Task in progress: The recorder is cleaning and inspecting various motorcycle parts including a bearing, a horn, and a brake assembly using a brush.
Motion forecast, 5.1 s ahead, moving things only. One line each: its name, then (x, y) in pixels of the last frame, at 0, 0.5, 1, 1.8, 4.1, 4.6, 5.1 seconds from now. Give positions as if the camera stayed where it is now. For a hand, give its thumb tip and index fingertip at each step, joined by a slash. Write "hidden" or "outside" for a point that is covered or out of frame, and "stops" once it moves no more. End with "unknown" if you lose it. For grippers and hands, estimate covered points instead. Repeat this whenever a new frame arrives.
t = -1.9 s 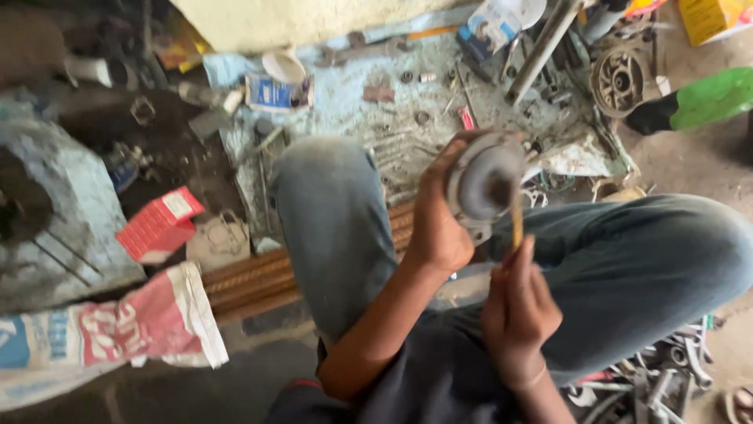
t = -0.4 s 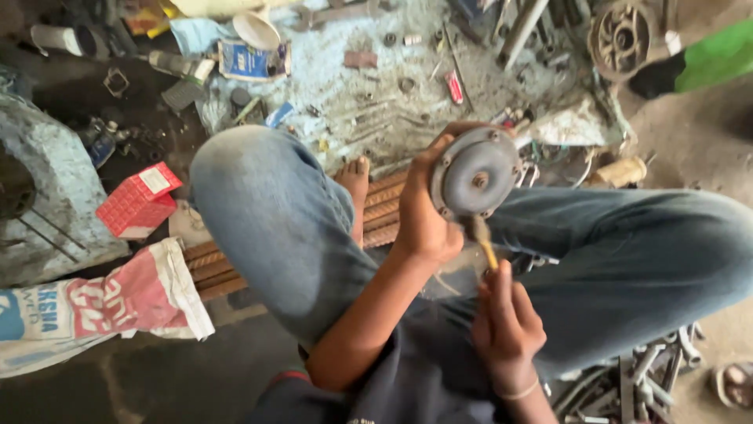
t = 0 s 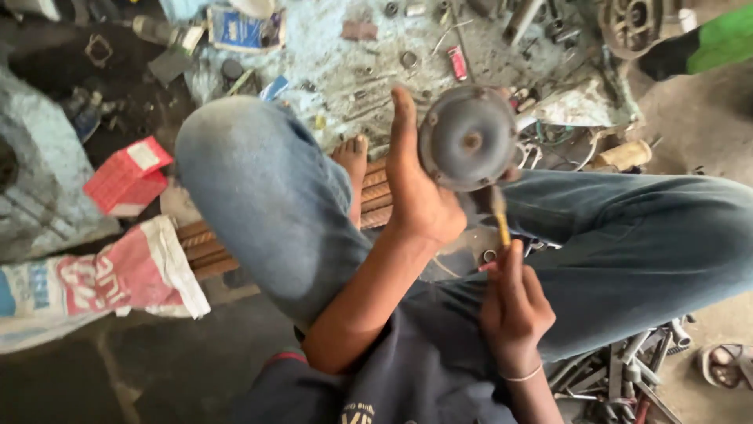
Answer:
round grey motorcycle horn: (469, 138) (480, 155) (459, 136) (474, 169) hidden hidden hidden
yellow and red toothbrush: (502, 224) (496, 236) (496, 233) (504, 220) (468, 308) (441, 229) (459, 264)
left hand: (400, 118)/(489, 122) (465, 147)/(493, 109) (442, 137)/(464, 121) (413, 113)/(472, 139) unknown
right hand: (501, 266)/(516, 238) (496, 273)/(511, 239) (496, 266)/(513, 236) (488, 274)/(512, 242) (493, 366)/(494, 320) (460, 288)/(457, 242) (450, 308)/(448, 284)

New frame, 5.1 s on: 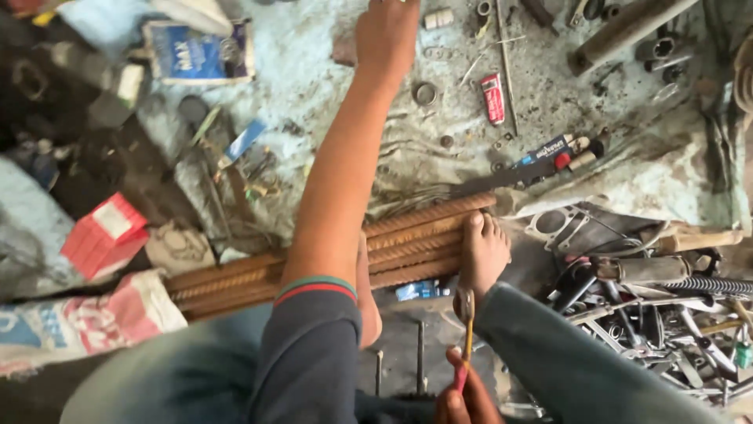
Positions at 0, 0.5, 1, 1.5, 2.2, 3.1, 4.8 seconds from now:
yellow and red toothbrush: (468, 338) (498, 343) outside outside outside (471, 383) hidden
short shiny metal bushing: hidden (462, 143) outside outside outside outside hidden
left hand: (405, 21)/(408, 3) (465, 185)/(461, 121) outside outside outside outside (507, 165)/(526, 170)
right hand: (451, 399)/(452, 361) (468, 411)/(471, 366) outside outside outside (482, 409)/(490, 403) unknown

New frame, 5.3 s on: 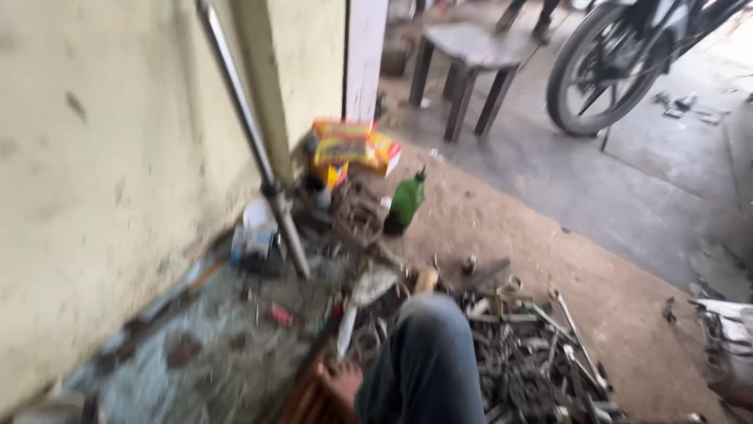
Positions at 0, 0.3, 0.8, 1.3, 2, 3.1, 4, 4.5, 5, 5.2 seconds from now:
yellow and red toothbrush: hidden hidden (328, 413) outside outside hidden hidden (331, 408) outside outside
metal bearing ring: (198, 367) (198, 367) (198, 367) (198, 367) (198, 367) (198, 367) (190, 383) (184, 394) outside outside
left hand: (319, 363)/(332, 355) (319, 368)/(332, 360) (268, 385)/(278, 380) outside outside (212, 390)/(205, 388) (239, 402)/(239, 394) (186, 391)/(189, 369) outside outside

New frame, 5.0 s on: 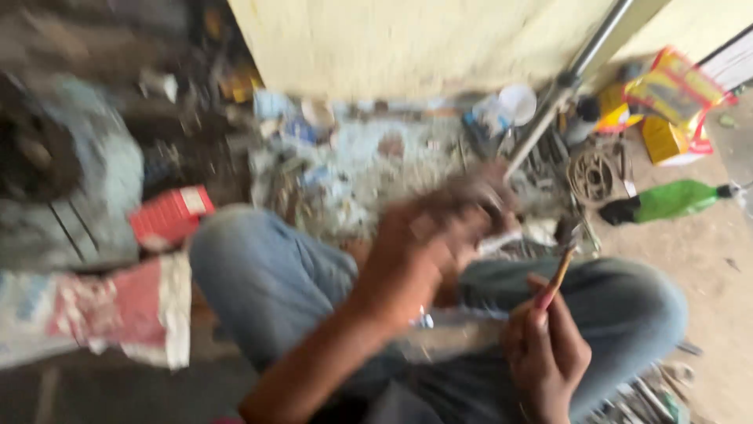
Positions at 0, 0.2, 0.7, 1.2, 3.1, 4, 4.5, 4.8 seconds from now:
yellow and red toothbrush: (559, 273) (554, 285) (536, 291) (489, 284) hidden (453, 280) (459, 277) (452, 275)
metal bearing ring: (485, 210) (416, 225) (439, 238) (456, 244) (414, 256) (434, 241) (430, 227) (425, 231)
left hand: (476, 219)/(497, 210) (397, 225)/(424, 189) (425, 238)/(446, 204) (447, 262)/(457, 223) (407, 262)/(419, 249) (442, 234)/(425, 174) (431, 221)/(419, 187) (426, 225)/(427, 222)
right hand: (536, 309)/(530, 278) (540, 319)/(527, 299) (503, 311)/(513, 285) (476, 306)/(484, 282) unknown

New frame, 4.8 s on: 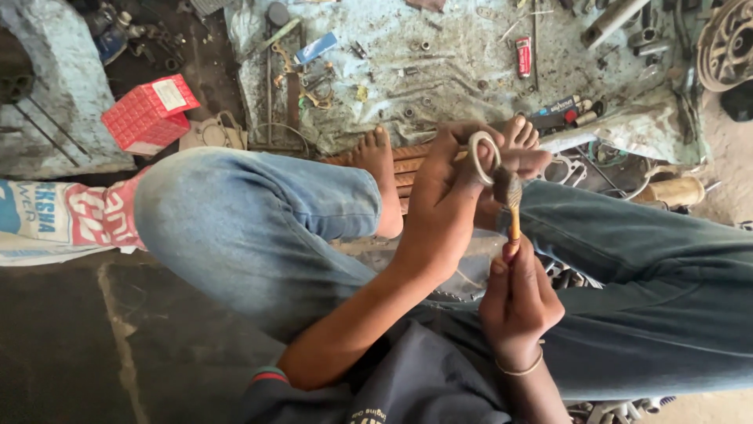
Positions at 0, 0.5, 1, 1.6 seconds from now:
yellow and red toothbrush: (514, 221) (531, 253) (473, 324) hidden
metal bearing ring: (485, 158) (457, 108) hidden hidden
left hand: (488, 155)/(491, 147) (481, 96)/(476, 84) (607, 209)/(611, 182) (421, 10)/outside
right hand: (507, 252)/(520, 230) (528, 290)/(529, 284) (494, 352)/(499, 323) unknown

